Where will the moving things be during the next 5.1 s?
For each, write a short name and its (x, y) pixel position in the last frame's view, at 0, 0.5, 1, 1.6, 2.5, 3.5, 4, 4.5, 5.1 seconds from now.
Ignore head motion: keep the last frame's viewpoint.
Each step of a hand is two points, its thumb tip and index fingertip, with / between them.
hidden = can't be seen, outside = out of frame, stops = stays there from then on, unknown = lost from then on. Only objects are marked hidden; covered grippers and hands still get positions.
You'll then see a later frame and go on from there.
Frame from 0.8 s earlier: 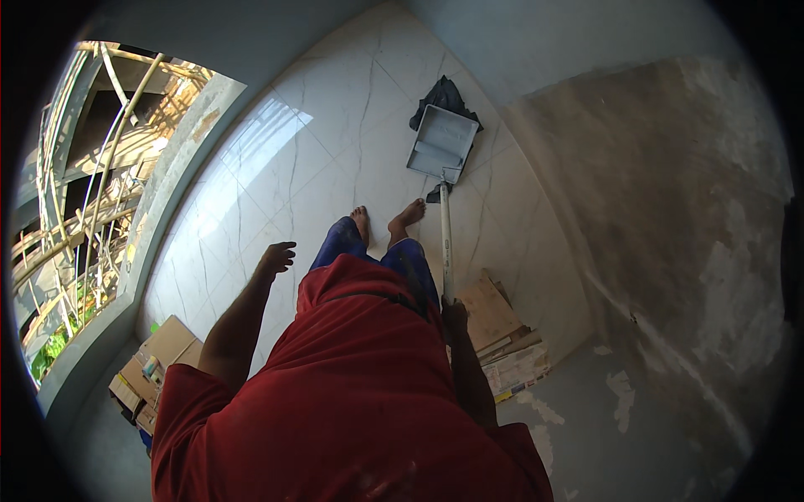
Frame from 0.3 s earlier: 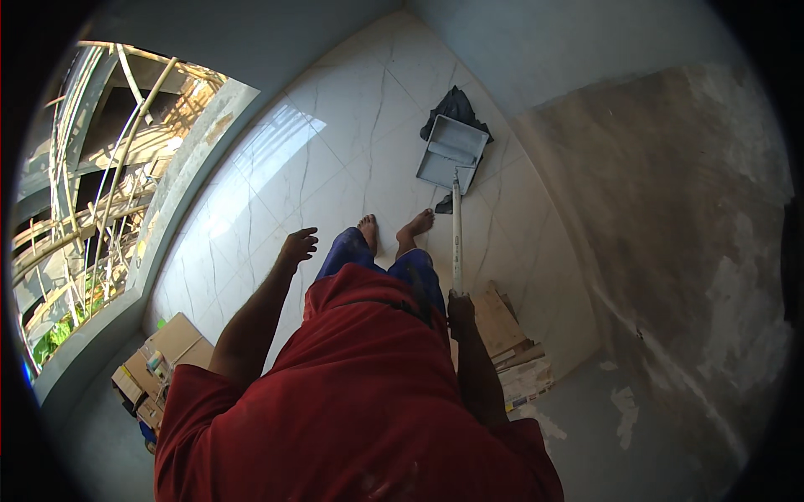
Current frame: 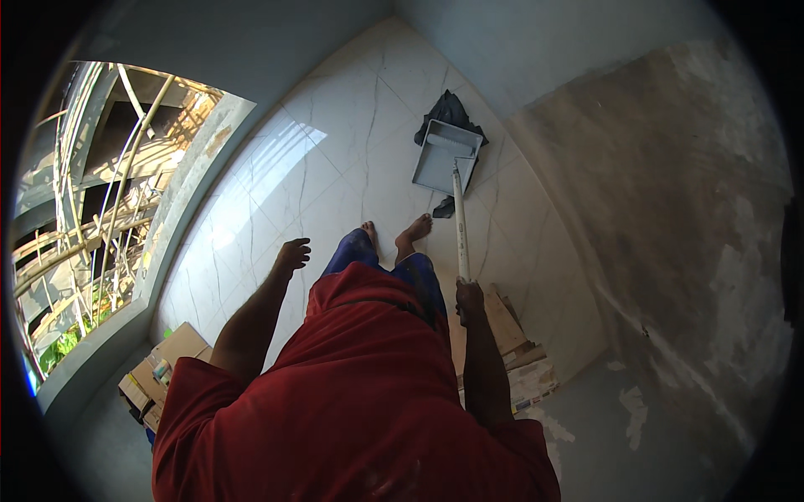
paint roller on a long white pole: (461, 218) (463, 219) (467, 230) (471, 212) (460, 241) (460, 229) (444, 245) (453, 226) (455, 230)
left hand: (308, 247)/(311, 239) (345, 230)/(348, 221) (347, 224)/(351, 216) (347, 234)/(351, 226) (360, 227)/(364, 219) (407, 238)/(409, 229) (447, 292)/(439, 282) (450, 274)/(444, 266) (456, 279)/(443, 264)
right hand: (459, 277)/(462, 288) (457, 277)/(460, 283) (462, 290)/(466, 295) (466, 268)/(467, 275) (453, 300)/(461, 305) (450, 289)/(456, 295) (441, 317)/(447, 322) (444, 290)/(451, 300) (444, 306)/(453, 309)

